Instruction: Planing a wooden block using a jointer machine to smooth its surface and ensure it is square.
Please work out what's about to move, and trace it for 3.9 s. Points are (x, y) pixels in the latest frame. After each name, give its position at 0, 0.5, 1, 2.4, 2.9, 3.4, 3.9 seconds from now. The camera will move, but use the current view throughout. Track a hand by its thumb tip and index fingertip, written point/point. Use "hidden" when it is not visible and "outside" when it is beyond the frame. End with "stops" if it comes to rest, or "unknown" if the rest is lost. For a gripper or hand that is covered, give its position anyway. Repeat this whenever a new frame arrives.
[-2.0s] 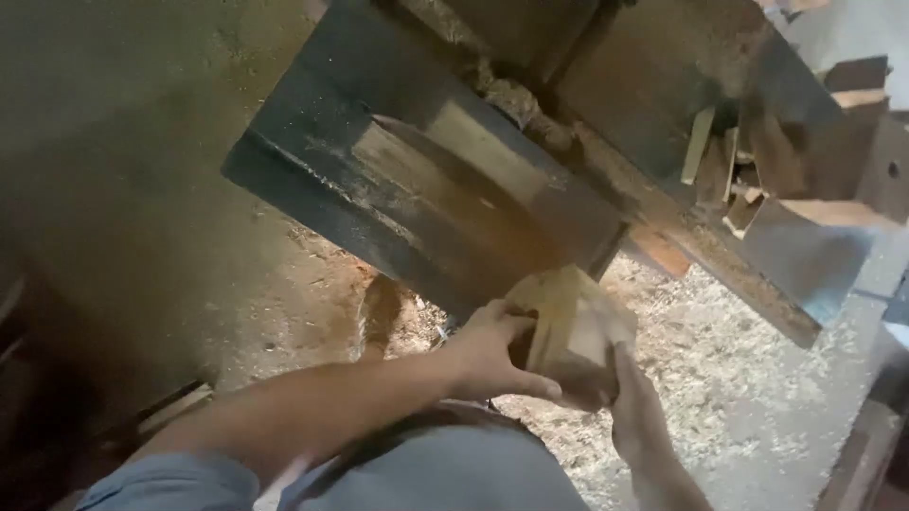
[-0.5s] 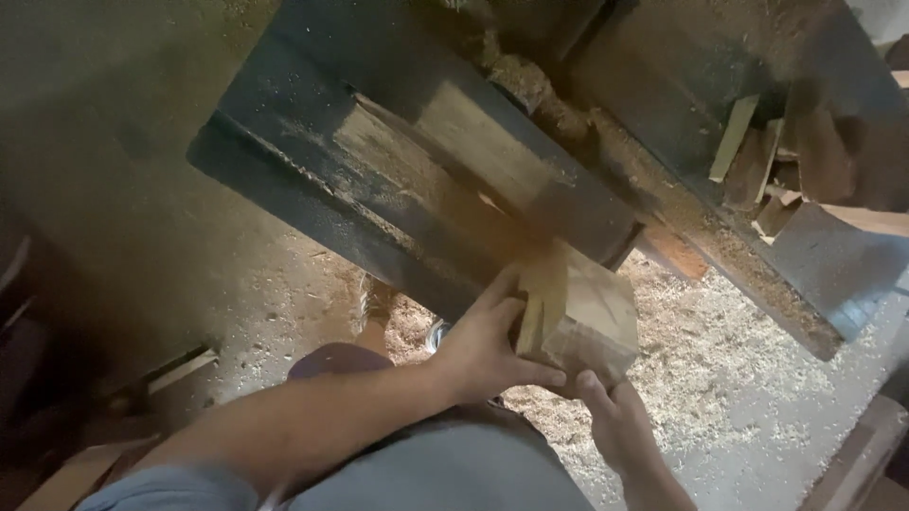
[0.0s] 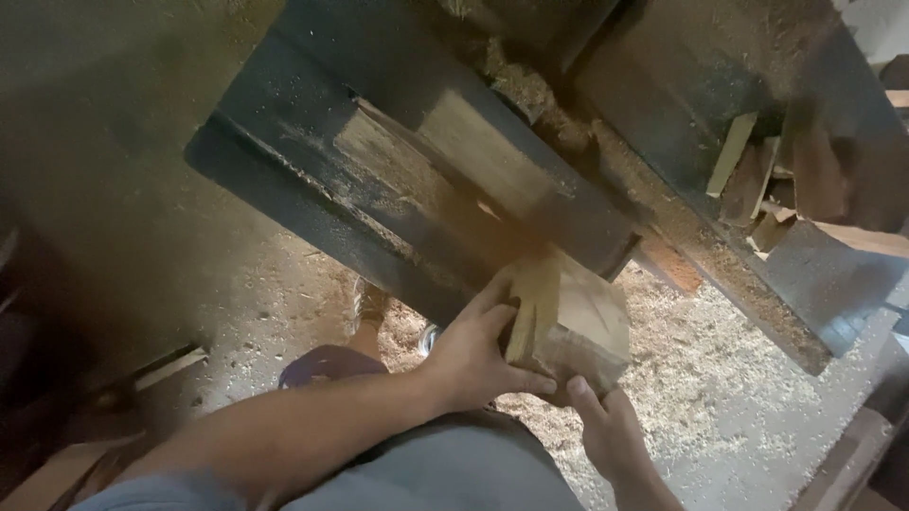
octagonal wooden block with a hole: (567, 324) (555, 313) (542, 304) (511, 282) (500, 275) (486, 263) (429, 241)
left hand: (553, 388)/(521, 328) (539, 378)/(509, 330) (523, 366)/(496, 325) (491, 344)/(472, 273) (478, 336)/(468, 267) (461, 326)/(452, 261) (403, 296)/(409, 266)
right hand: (574, 382)/(567, 398) (560, 371)/(543, 370) (545, 365)/(534, 360) (505, 344)/(514, 368) (495, 341)/(531, 374) (484, 333)/(511, 366) (427, 296)/(439, 285)

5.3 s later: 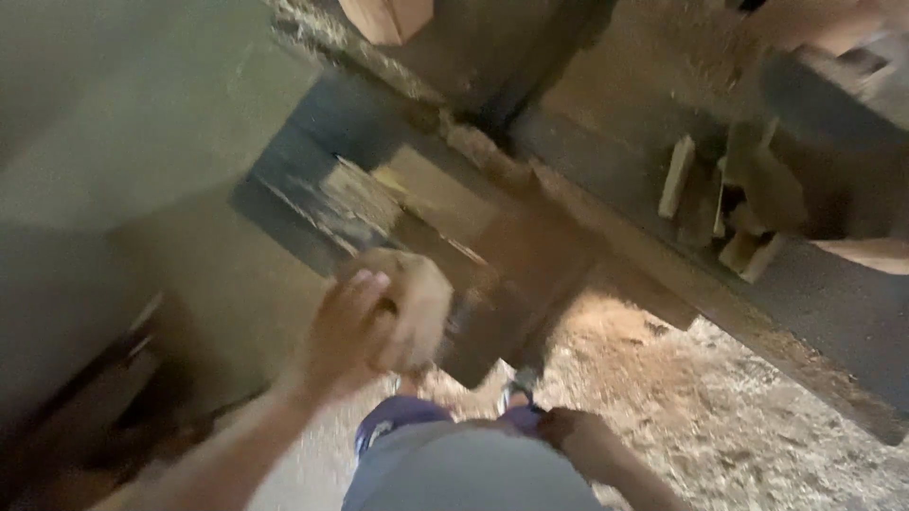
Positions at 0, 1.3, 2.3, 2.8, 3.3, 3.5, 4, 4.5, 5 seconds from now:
octagonal wooden block with a hole: (398, 309) (402, 301) (401, 298) (388, 309) (494, 389) (633, 366) outside outside outside
square wooden block with a hole: (866, 210) (866, 210) (866, 210) (866, 210) (866, 210) (866, 210) (866, 210) (884, 187) (887, 183)
small wooden offcut strip: hidden hidden (561, 258) (635, 317) (848, 374) (889, 381) (892, 415) outside outside
left hand: (390, 334)/(386, 316) (401, 326)/(402, 305) (409, 351)/(403, 323) (398, 374)/(388, 345) (577, 501)/(545, 441) (723, 475)/(748, 414) outside outside outside
right hand: (548, 445)/(536, 441) (463, 193)/(430, 184) (586, 309)/(598, 297) (659, 396)/(652, 370) outside outside outside outside outside

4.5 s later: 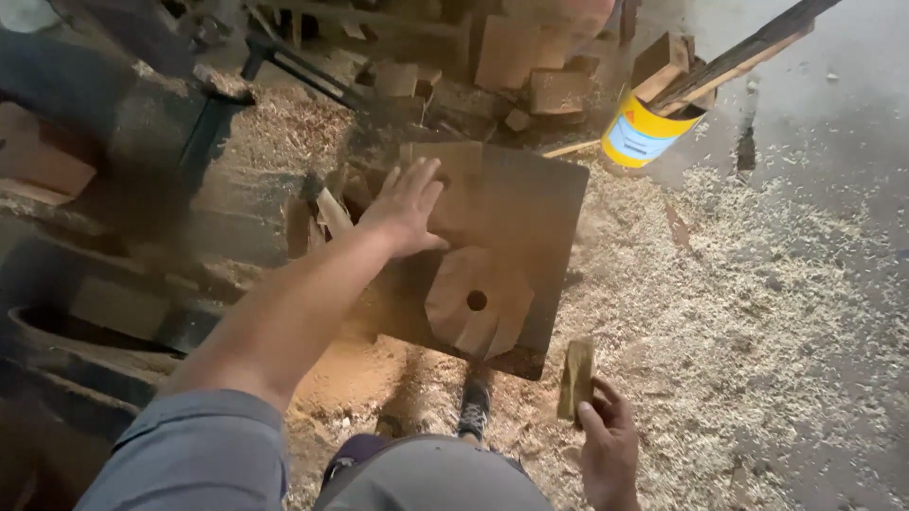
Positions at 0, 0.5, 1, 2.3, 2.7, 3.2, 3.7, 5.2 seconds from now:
square wooden block with a hole: (442, 189) (437, 186) (342, 343) (163, 459) (131, 451) (111, 489) (114, 490) (131, 412)
small wooden offcut strip: (575, 379) (578, 285) (494, 232) stops
left hand: (447, 247)/(438, 193) (454, 223)/(426, 184) (323, 434)/(269, 365) outside/(55, 501) outside/(9, 489) outside outside outside/(8, 417)
right hand: (583, 409)/(593, 380) (582, 306)/(583, 285) (536, 250)/(534, 234) outside outside/(47, 490) outside outside/(40, 498) (28, 465)/(57, 463)

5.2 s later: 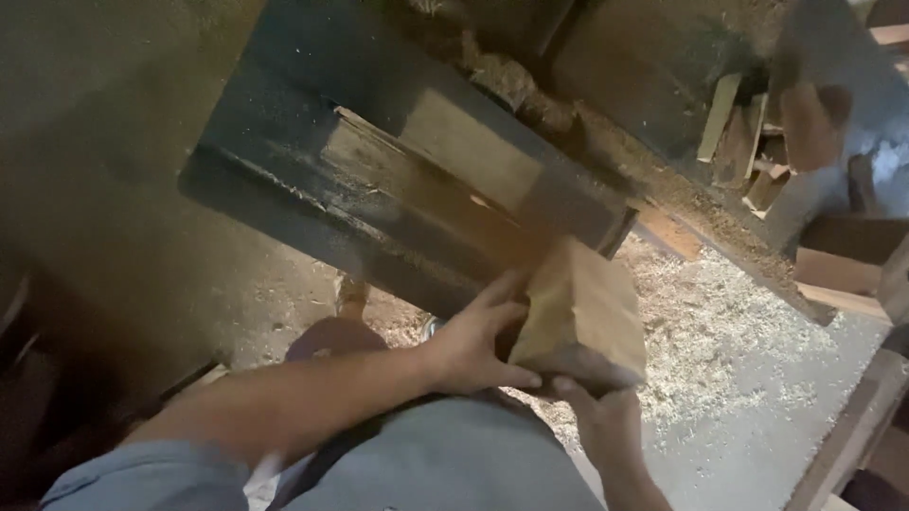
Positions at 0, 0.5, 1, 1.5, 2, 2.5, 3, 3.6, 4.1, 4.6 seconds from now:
square wooden block with a hole: (579, 318) (566, 322) (566, 321) (557, 313) (554, 308) (547, 299) (533, 290) (523, 282) (509, 275) (498, 268)
left hand: (535, 386)/(531, 323) (523, 389)/(522, 320) (541, 378)/(523, 311) (531, 370)/(509, 308) (528, 364)/(503, 302) (516, 358)/(497, 295) (505, 345)/(483, 287) (494, 336)/(469, 300) (482, 327)/(466, 288) (472, 319)/(440, 291)
right hand: (561, 382)/(564, 377) (552, 382)/(566, 377) (544, 377)/(562, 364) (539, 374)/(558, 356) (536, 366)/(555, 348) (532, 367)/(552, 350) (522, 359)/(529, 339) (504, 349)/(511, 325) (494, 339)/(507, 313) (477, 334)/(490, 323)

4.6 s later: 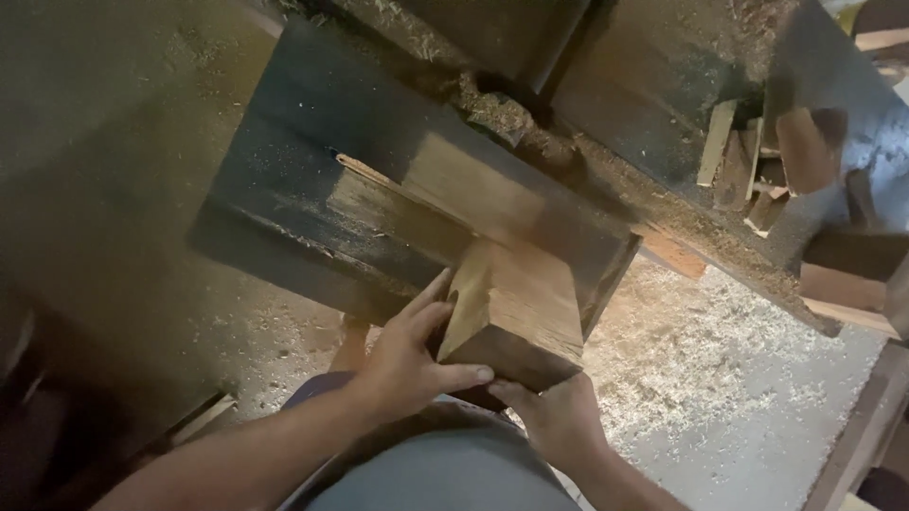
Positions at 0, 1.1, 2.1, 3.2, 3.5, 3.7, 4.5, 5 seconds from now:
square wooden block with a hole: (511, 318) (429, 302) (584, 393) (600, 362) (592, 355) (589, 356) (574, 339) (565, 336)
left hand: (490, 376)/(456, 346) (403, 350)/(395, 284) (549, 487)/(542, 384) (594, 436)/(559, 376) (581, 433)/(549, 386) (579, 432)/(542, 389) (561, 413)/(521, 343) (553, 404)/(525, 364)
right hand: (494, 383)/(505, 369) (414, 360)/(453, 323) (621, 370)/(618, 388) (601, 404)/(583, 397) (594, 402)/(598, 401) (591, 405)/(577, 398) (577, 398)/(581, 387) (571, 395)/(570, 379)

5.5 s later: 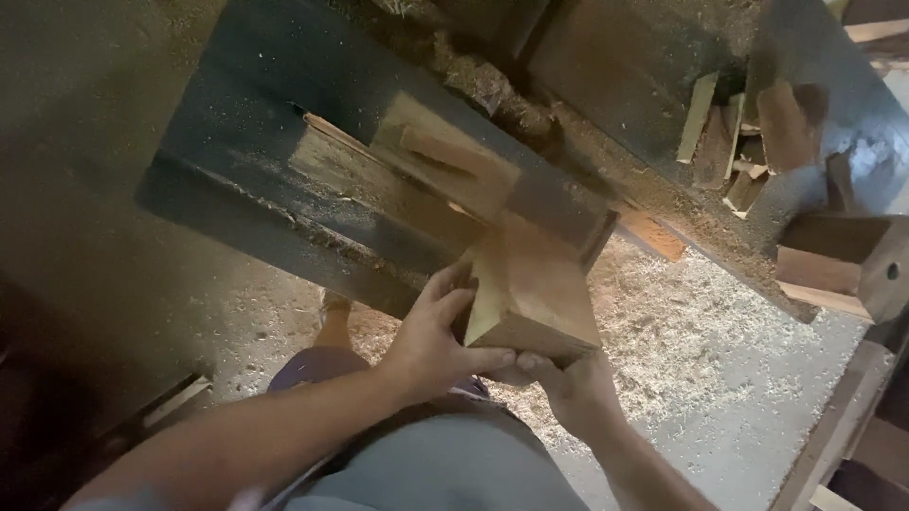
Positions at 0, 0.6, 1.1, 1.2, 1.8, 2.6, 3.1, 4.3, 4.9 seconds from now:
square wooden block with a hole: (528, 298) (521, 296) (506, 291) (506, 291) (494, 283) (401, 252) (415, 310) (556, 331) (565, 334)
left hand: (513, 355)/(493, 306) (505, 355)/(486, 300) (486, 349)/(469, 297) (484, 347)/(467, 290) (471, 339)/(454, 288) (388, 316)/(361, 249) (389, 380)/(372, 312) (535, 395)/(515, 316) (552, 406)/(529, 341)
right hand: (524, 357)/(536, 363) (517, 354)/(524, 364) (500, 342)/(521, 367) (498, 342)/(519, 349) (483, 336)/(502, 352) (374, 300)/(421, 317) (384, 358)/(428, 361) (561, 386)/(551, 362) (562, 390)/(561, 392)

